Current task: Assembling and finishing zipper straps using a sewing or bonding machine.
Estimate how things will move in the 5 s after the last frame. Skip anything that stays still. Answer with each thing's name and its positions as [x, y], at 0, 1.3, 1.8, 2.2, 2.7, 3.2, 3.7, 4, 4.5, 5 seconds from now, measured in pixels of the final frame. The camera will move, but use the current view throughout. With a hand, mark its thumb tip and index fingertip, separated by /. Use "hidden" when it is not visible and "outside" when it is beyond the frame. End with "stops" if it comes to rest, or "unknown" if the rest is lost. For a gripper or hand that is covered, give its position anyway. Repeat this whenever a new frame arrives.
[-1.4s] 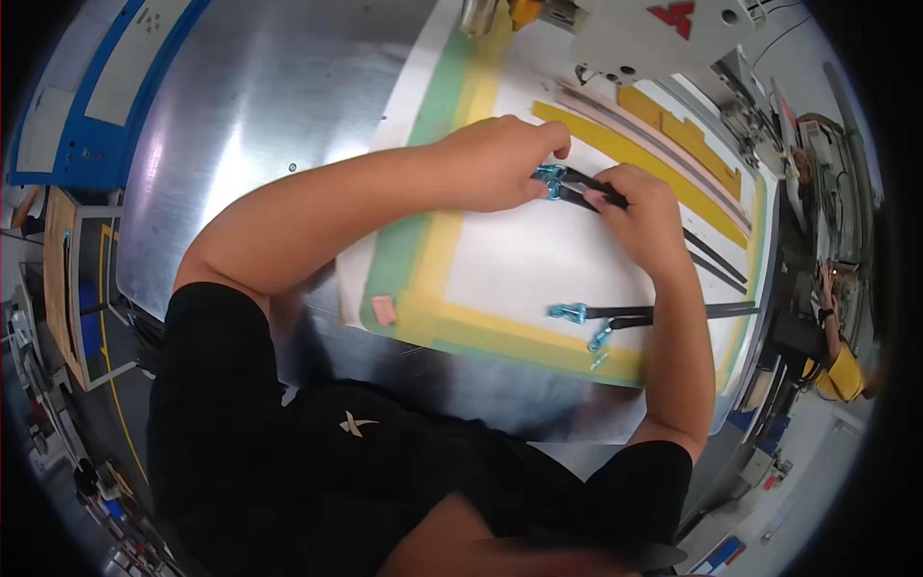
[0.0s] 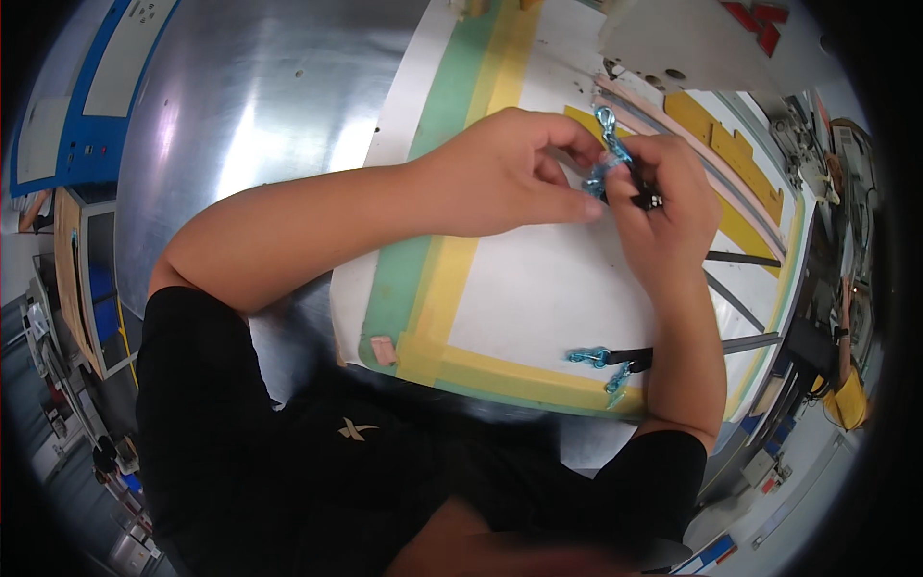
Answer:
black strap with blue clasp: [721, 257] [636, 197] [627, 179] [625, 195] [623, 215] [619, 199] [628, 250] [637, 221] [630, 224] [623, 174]
black strap with blue clasp: [721, 290] [636, 298] stops
small black thread snips: [648, 199] [650, 229] [663, 215] [662, 225] [664, 231] [665, 225] [693, 261] [697, 243] [676, 221] [664, 216]
left hand: [580, 204]/[592, 172] [578, 201]/[579, 190] [576, 150]/[590, 137] [581, 193]/[586, 177] [567, 233]/[581, 194] [561, 206]/[582, 181] [554, 237]/[596, 241] [566, 219]/[593, 217] [578, 207]/[577, 193] [583, 157]/[568, 164]
right hand: [611, 167]/[625, 150] [614, 192]/[623, 162] [612, 197]/[622, 168] [615, 212]/[625, 200] [618, 230]/[618, 234] [620, 212]/[631, 205] [638, 261]/[640, 264] [651, 249]/[644, 248] [623, 219]/[628, 209] [642, 202]/[648, 182]

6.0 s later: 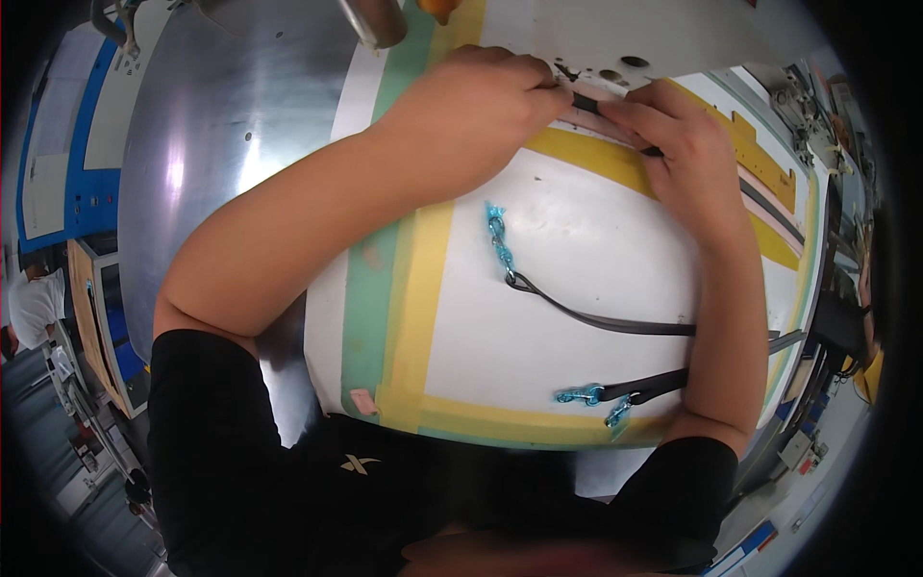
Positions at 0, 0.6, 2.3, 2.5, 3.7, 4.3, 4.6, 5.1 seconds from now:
black strap with blue clasp: [635, 121] [748, 190] [695, 151] [694, 149] [726, 175] stops
small black thread snips: [652, 151] [639, 151] hidden hidden [623, 165] [612, 154] [616, 157] [624, 159]
left hand: [521, 113]/[556, 93] [519, 117]/[562, 97] [488, 108]/[541, 83] [500, 115]/[550, 85] [526, 161]/[538, 123] [531, 146]/[550, 89] [535, 149]/[542, 91] [543, 152]/[545, 93]
right hand: [653, 139]/[611, 112] [638, 127]/[599, 107] [802, 234]/[813, 239] [799, 245]/[801, 235] [611, 139]/[606, 118] [611, 143]/[605, 127] [610, 143]/[604, 127] [610, 141]/[605, 117]

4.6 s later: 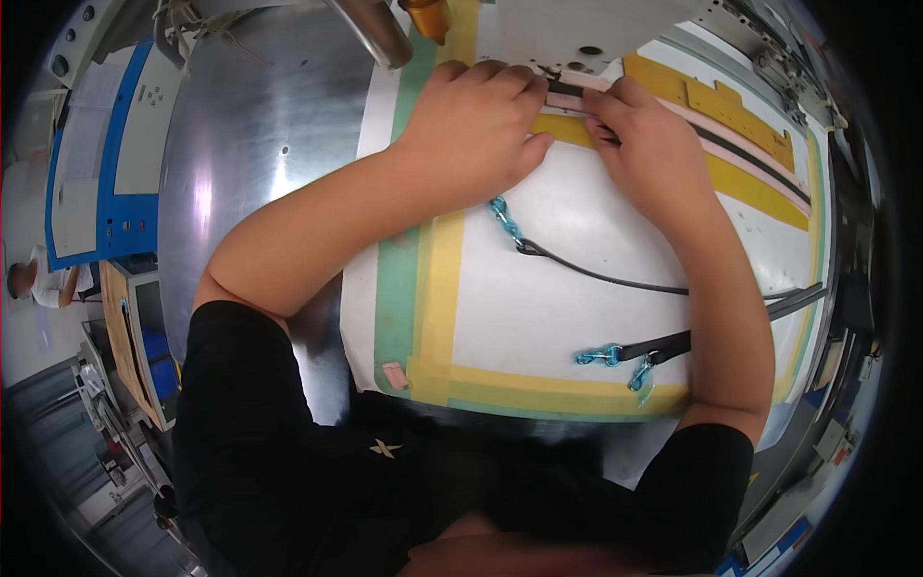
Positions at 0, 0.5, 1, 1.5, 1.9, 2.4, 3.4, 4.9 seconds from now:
black strap with blue clasp: [704, 133] [707, 135] [707, 138] [711, 141] [711, 141] [722, 150] [653, 106] [671, 105]
small black thread snips: [609, 136] [616, 136] [616, 134] [616, 134] [609, 132] [620, 125] [691, 138] [707, 147]
left hand: [535, 137]/[535, 86] [542, 138]/[538, 87] [541, 141]/[537, 90] [543, 141]/[534, 101] [546, 140]/[528, 108] [555, 136]/[548, 100] [585, 138]/[566, 97] [683, 188]/[653, 113]
right hand: [601, 123]/[595, 111] [601, 122]/[594, 102] [599, 121]/[595, 104] [597, 121]/[594, 98] [598, 122]/[593, 97] [618, 124]/[609, 103] [684, 136]/[672, 114] [702, 147]/[695, 126]

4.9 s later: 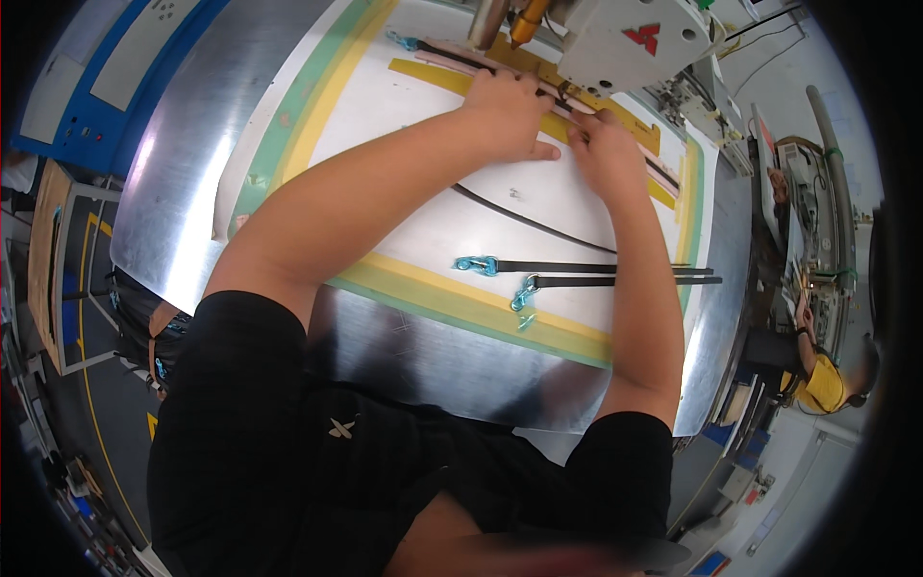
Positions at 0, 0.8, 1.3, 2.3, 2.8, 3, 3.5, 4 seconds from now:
black strap with blue clasp: [555, 98] [506, 75] [509, 75] [535, 86] [537, 85] [542, 85] [543, 81] [555, 90]
small black thread snips: [583, 134] [610, 152] [626, 160] [660, 186] [654, 177] stops
left hand: [554, 155]/[540, 104] [582, 169]/[563, 116] [598, 180]/[577, 125] [617, 191]/[603, 137] [629, 198]/[615, 147] [633, 202]/[626, 149] [636, 201]/[631, 151] [522, 110]/[492, 66]
right hand: [577, 131]/[576, 120] [605, 148]/[603, 135] [621, 158]/[620, 144] [655, 181]/[653, 170] [653, 179]/[653, 163] [656, 180]/[655, 165] [652, 181]/[649, 161] [656, 179]/[653, 157]

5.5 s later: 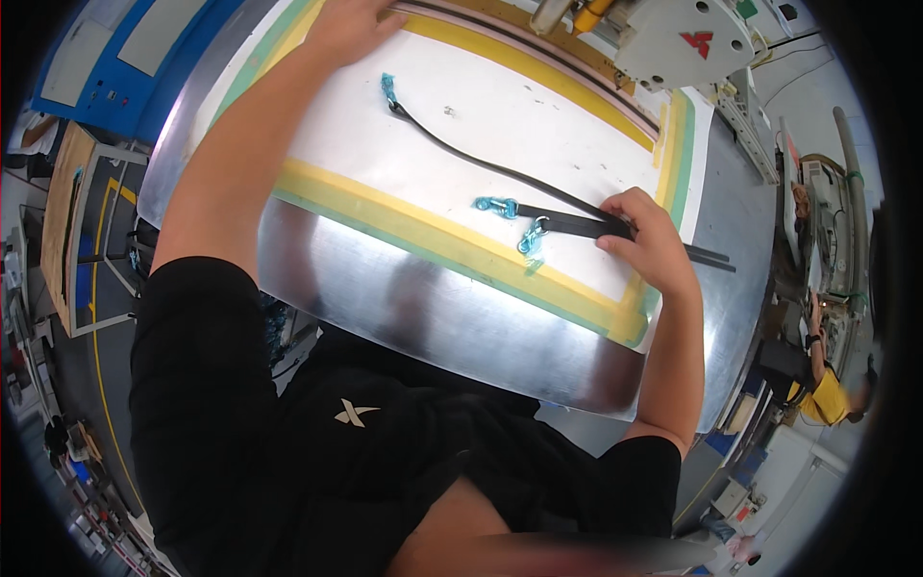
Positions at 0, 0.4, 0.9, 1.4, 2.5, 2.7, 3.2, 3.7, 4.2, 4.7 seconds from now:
black strap with blue clasp: [519, 42] [527, 54] [532, 57] [543, 53] [531, 46] [536, 48] [539, 53] [529, 46] [523, 46] [521, 45]
black strap with blue clasp: [505, 172] [441, 148] [468, 111] [531, 148] [449, 143] stops
black strap with blue clasp: [580, 221] [544, 187] [559, 184] [540, 166] [446, 156] stops
black strap with blue clasp: [594, 232] [528, 193] [571, 197] [548, 175] [472, 182] stops
small black thread snips: [626, 228] [611, 213] [593, 196] [574, 179] [496, 57] [490, 56] [482, 59] [487, 55] stops
left hand: [398, 15]/outside [400, 30]/[400, 5] [427, 49]/[441, 24] [456, 56]/[468, 35] [427, 44]/[439, 20] [425, 44]/[434, 20] [431, 55]/[442, 24] [429, 50]/[439, 23] [429, 50]/[433, 30] [429, 48]/[431, 32]
right hand: [604, 244]/[606, 212] [528, 199]/[533, 179] [603, 157]/[603, 156] [552, 194]/[560, 167] [472, 54]/[482, 54] [474, 51]/[480, 47] [475, 55]/[475, 40] [475, 48]/[477, 36] stops

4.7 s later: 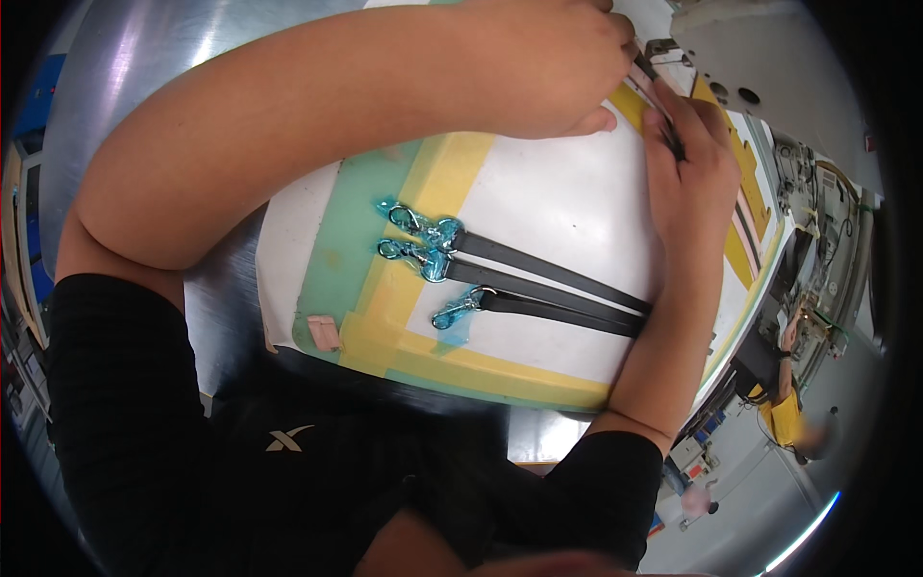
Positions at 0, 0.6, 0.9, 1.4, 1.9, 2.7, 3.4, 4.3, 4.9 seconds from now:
black strap with blue clasp: [741, 216] [739, 203] [730, 203] [726, 184] [721, 196] [672, 120] [659, 101] [658, 105] [625, 67]
left hand: [597, 106]/[592, 56] [586, 116]/[603, 50] [577, 115]/[597, 46] [593, 87]/[605, 38] [590, 96]/[593, 55] [605, 121]/[605, 61] [618, 138]/[609, 78] [641, 161]/[650, 99] [652, 171]/[658, 110]
right hand: [654, 119]/[657, 87] [649, 116]/[651, 84] [675, 151]/[660, 114] [674, 137]/[654, 101] [678, 159]/[665, 128] [687, 172]/[677, 142] [701, 185]/[691, 159] [704, 192]/[694, 160] [701, 193]/[692, 160]

